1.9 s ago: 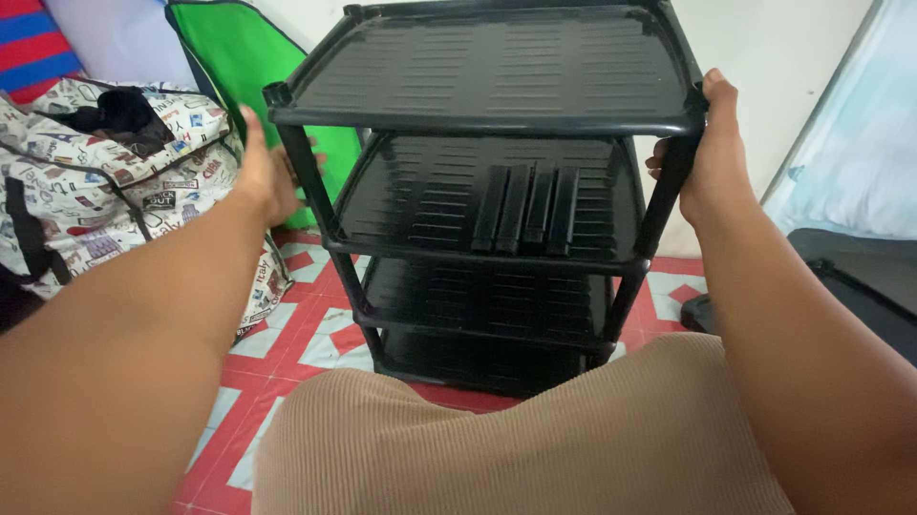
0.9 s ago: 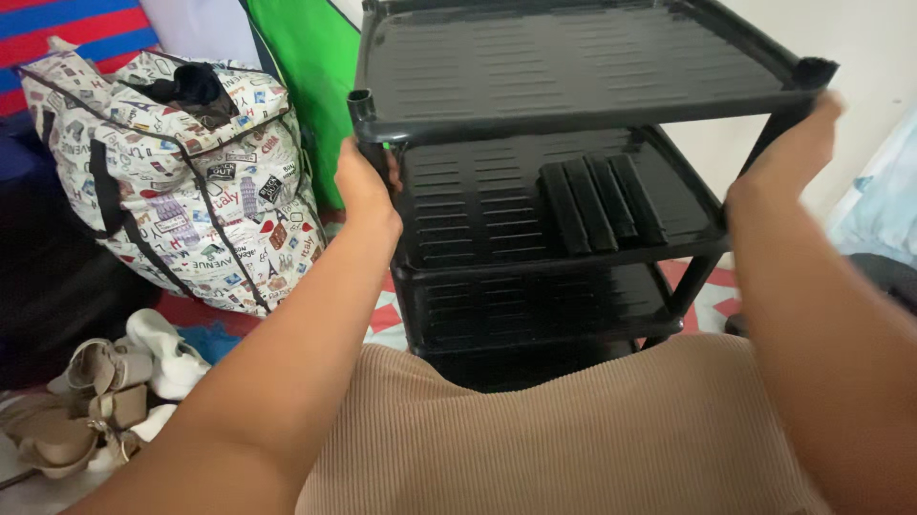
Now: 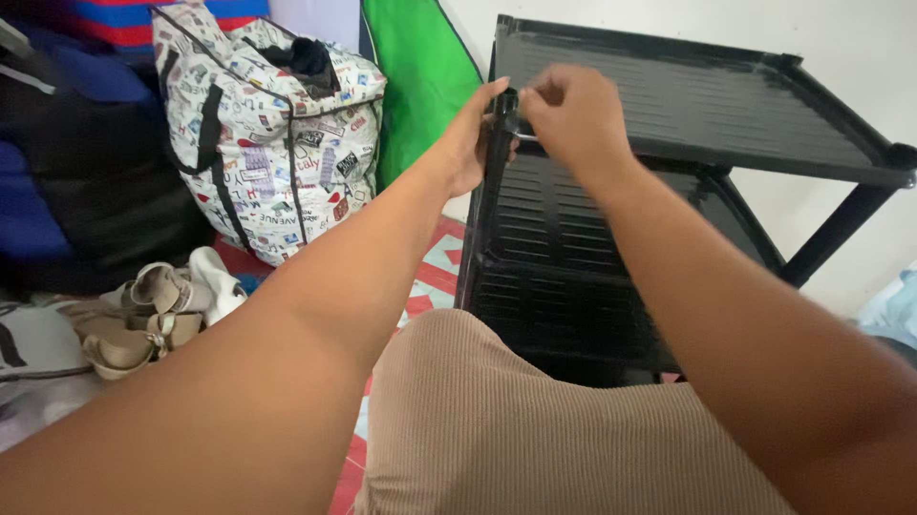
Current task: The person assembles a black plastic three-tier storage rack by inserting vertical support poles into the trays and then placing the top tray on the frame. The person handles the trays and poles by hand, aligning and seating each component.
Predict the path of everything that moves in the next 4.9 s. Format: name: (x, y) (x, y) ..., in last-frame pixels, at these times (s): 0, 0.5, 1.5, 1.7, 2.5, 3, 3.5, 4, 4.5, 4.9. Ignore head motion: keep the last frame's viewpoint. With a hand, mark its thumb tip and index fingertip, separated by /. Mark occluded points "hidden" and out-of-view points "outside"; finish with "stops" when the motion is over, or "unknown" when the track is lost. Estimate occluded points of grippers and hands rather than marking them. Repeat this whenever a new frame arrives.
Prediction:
black plastic tiered storage rack: (638, 222) (624, 217) (643, 216) (663, 232) (625, 226) (623, 222) (619, 219) (622, 220) (629, 215) (603, 220)
left hand: (500, 81)/(514, 122) (511, 72)/(526, 121) (495, 78)/(521, 102) (501, 86)/(523, 109) (474, 84)/(501, 123) (448, 64)/(466, 95) (442, 57)/(467, 84) (462, 64)/(470, 97) (451, 62)/(472, 91) (517, 177)/(514, 187)
right hand: (524, 100)/(529, 104) (509, 101)/(505, 97) (508, 121)/(498, 99) (513, 139)/(505, 102) (909, 157)/(873, 176) (910, 176)/(888, 188) (910, 172)/(877, 180) outside/(863, 189) (914, 178)/(830, 200) (846, 208)/(777, 220)

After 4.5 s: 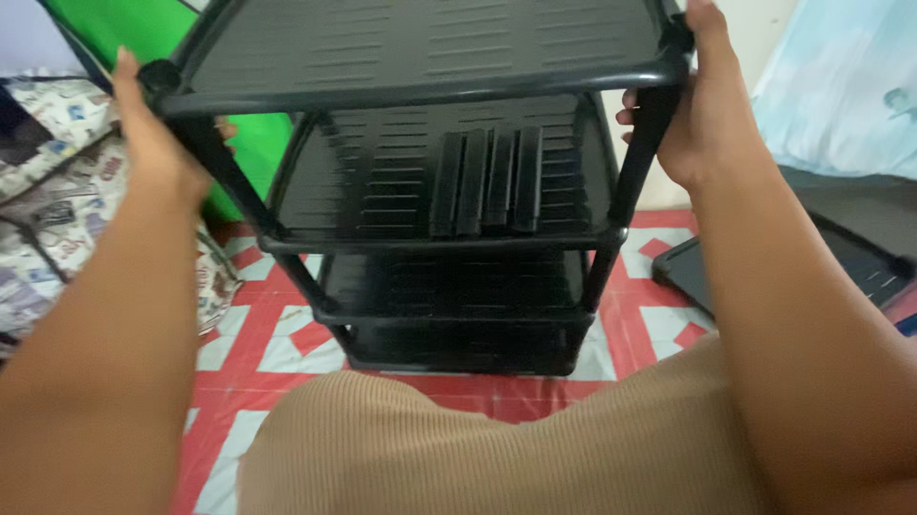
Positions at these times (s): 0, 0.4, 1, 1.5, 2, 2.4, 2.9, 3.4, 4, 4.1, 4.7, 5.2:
black plastic tiered storage rack: (441, 175) (434, 180) (443, 173) (481, 195) (497, 200) (487, 195) (483, 200) (490, 202) (486, 191) (489, 194) (487, 205) (475, 194)
left hand: (118, 65)/(189, 90) (321, 169)/(332, 177) (380, 217)/(408, 213) (362, 211)/(384, 225) (361, 204)/(380, 215) (358, 217)/(384, 228) (361, 220)/(387, 230) (367, 231)/(398, 232) (367, 225)/(397, 229) (370, 228)/(402, 230) (384, 238)/(419, 243) (390, 244)/(418, 251)
right hand: (703, 13)/(635, 70) (659, 67)/(601, 108) (649, 107)/(620, 128) (605, 159)/(559, 187) (532, 201)/(503, 208) (661, 115)/(676, 104) (742, 2)/(696, 19) outside/(705, 2) outside outside outside outside

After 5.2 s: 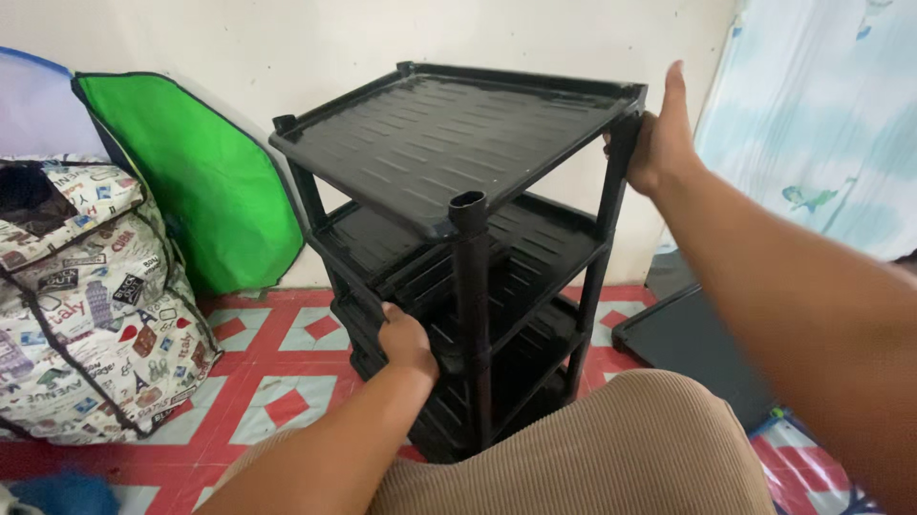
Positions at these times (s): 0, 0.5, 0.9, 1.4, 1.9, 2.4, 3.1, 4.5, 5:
black plastic tiered storage rack: (458, 257) (465, 253) (424, 264) (424, 267) (429, 273) (390, 279) (418, 256) (475, 266) (468, 263)
left hand: (385, 301)/(408, 311) (363, 282)/(386, 292) (342, 256)/(360, 259) (348, 247)/(367, 232) (330, 296)/(340, 298) (293, 319)/(309, 328) (245, 280)/(264, 283) (318, 233)/(320, 259) (310, 231)/(266, 222)
right hand: (685, 67)/(604, 116) (705, 94)/(591, 128) (552, 194)/(539, 161) (565, 178)/(539, 166) (572, 128)/(552, 131) (517, 181)/(513, 181) (509, 237)/(501, 240) (584, 253)/(571, 268) (656, 196)/(675, 189)

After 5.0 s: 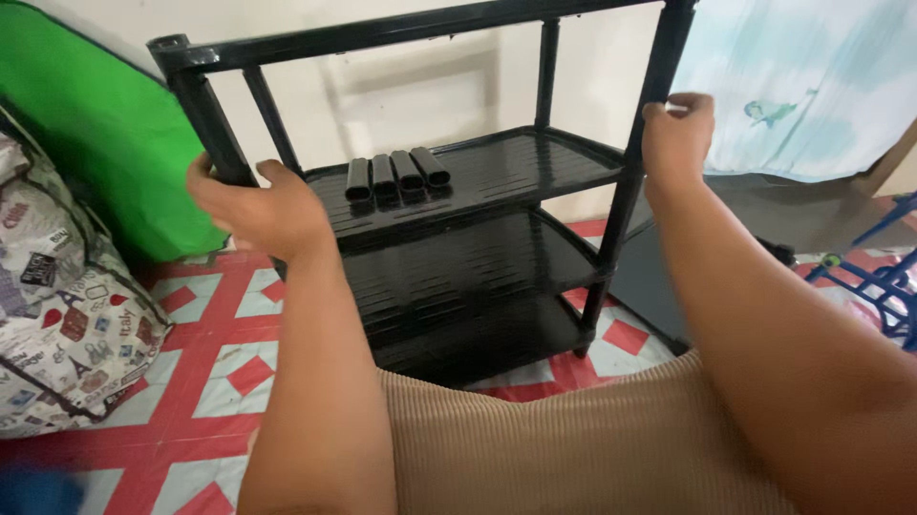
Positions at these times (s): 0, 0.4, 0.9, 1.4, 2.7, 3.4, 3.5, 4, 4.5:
left hand: (261, 169)/(202, 159) (258, 169)/(177, 152) (253, 175)/(197, 166) (244, 175)/(203, 165) (557, 42)/outside (566, 3)/outside (559, 7)/outside (563, 2)/outside (384, 13)/(371, 14)
right hand: (653, 111)/(672, 102) (660, 74)/(668, 70) outside outside/(642, 13) outside outside outside outside (719, 9)/(691, 24)

